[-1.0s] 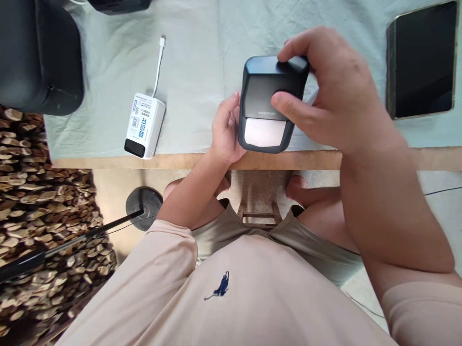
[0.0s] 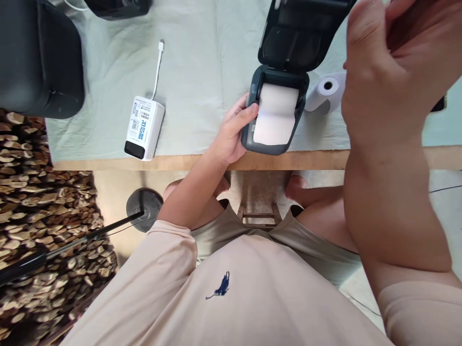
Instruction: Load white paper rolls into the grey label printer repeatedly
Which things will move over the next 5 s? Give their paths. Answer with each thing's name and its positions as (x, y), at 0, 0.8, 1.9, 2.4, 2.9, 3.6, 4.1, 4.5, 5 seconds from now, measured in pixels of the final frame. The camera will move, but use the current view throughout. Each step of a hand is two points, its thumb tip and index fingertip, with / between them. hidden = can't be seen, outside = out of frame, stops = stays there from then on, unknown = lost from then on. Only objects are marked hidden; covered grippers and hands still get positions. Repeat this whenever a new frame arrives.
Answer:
grey label printer: (276, 108) (275, 109) (270, 102) (270, 102) (270, 103) (268, 103) (263, 93) (275, 100) (271, 99)
white paper roll with wide core: (277, 106) (285, 96) (379, 54) stops
white paper roll with narrow core: (324, 93) (324, 93) (324, 93) (325, 95) hidden (273, 92) (262, 91) (274, 108) (272, 122)
left hand: (254, 100)/(265, 98) (258, 103)/(268, 93) (246, 94)/(263, 97) (249, 92)/(263, 96) (249, 93)/(264, 98) (255, 94)/(261, 90) (259, 98)/(258, 96) (272, 135)/(261, 92) (273, 130)/(259, 90)
right hand: outside/(361, 35) (290, 110)/(285, 76) (360, 81)/(379, 27) (307, 109)/(319, 80) outside (282, 99)/(271, 93) (262, 107)/(264, 114) (306, 62)/outside (288, 98)/(282, 67)

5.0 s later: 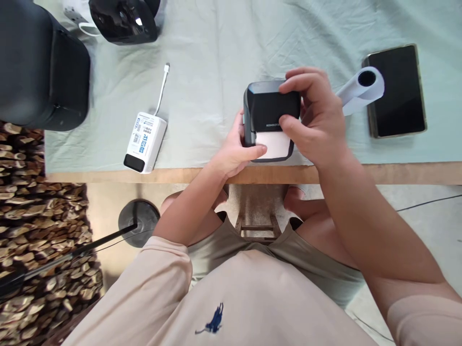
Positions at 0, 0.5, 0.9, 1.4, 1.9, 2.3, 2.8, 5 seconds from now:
white paper roll with wide core: (361, 89) (361, 89) (361, 89) (361, 89) (361, 89) (361, 89) (361, 89) (359, 70)
white paper roll with narrow core: (273, 143) (267, 149) (269, 143) (263, 142) (274, 118) (278, 128) (327, 82) (304, 117)
left hand: (273, 147)/(259, 110) (260, 121)/(264, 112) (242, 106)/(265, 116) (240, 107)/(262, 112) (256, 117)/(264, 113) (263, 121)/(268, 113) (247, 108)/(263, 114) (245, 107)/(268, 114)
right hand: (286, 119)/(280, 92) (270, 128)/(276, 84) (282, 113)/(281, 76) (274, 130)/(288, 70) (290, 94)/(279, 89) (280, 123)/(273, 105) (335, 80)/(319, 70) (361, 69)/(345, 23)

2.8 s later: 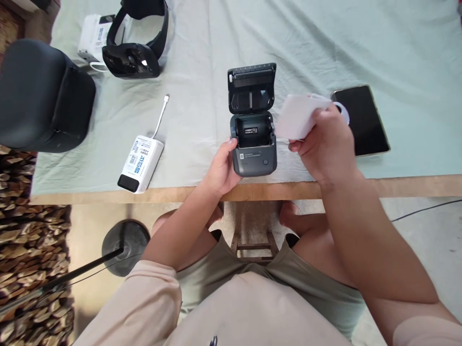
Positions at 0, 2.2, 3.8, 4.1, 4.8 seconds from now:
grey label printer: (253, 142) (259, 142) (261, 144) (263, 145) (253, 146)
white paper roll with wide core: (341, 112) (316, 115) (262, 151) (263, 151) (250, 170)
white paper roll with narrow core: (302, 115) (286, 142) stops
left hand: (238, 134)/(252, 139) (236, 133)/(256, 139) (260, 165)/(255, 132) (260, 167)/(254, 131) (242, 137)/(255, 144)
right hand: (308, 114)/(296, 104) (321, 112)/(306, 80) (275, 123)/(279, 73) (283, 112)/(287, 59) (262, 153)/(250, 124)

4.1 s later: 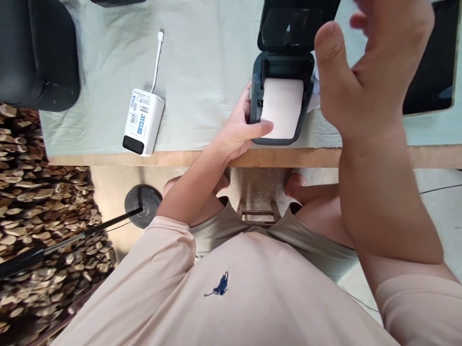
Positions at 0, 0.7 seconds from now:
grey label printer: (281, 96) (270, 95)
white paper roll with wide core: (282, 102) (264, 124)
left hand: (274, 125)/(270, 78) (257, 81)/(271, 94)
right hand: (325, 27)/outside (281, 104)/(270, 60)

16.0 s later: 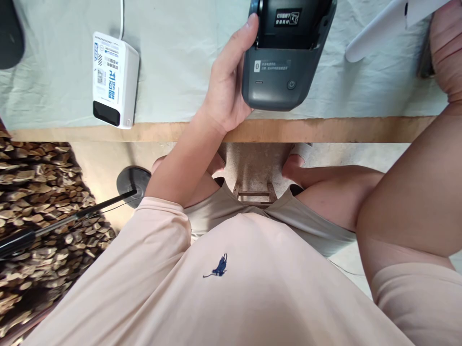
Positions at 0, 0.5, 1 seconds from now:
grey label printer: (285, 48) (286, 48) (276, 59)
white paper roll with narrow core: (377, 33) (377, 33) (316, 15)
left hand: outside/(312, 19) (262, 2)/(306, 23) (263, 16)/(304, 31)

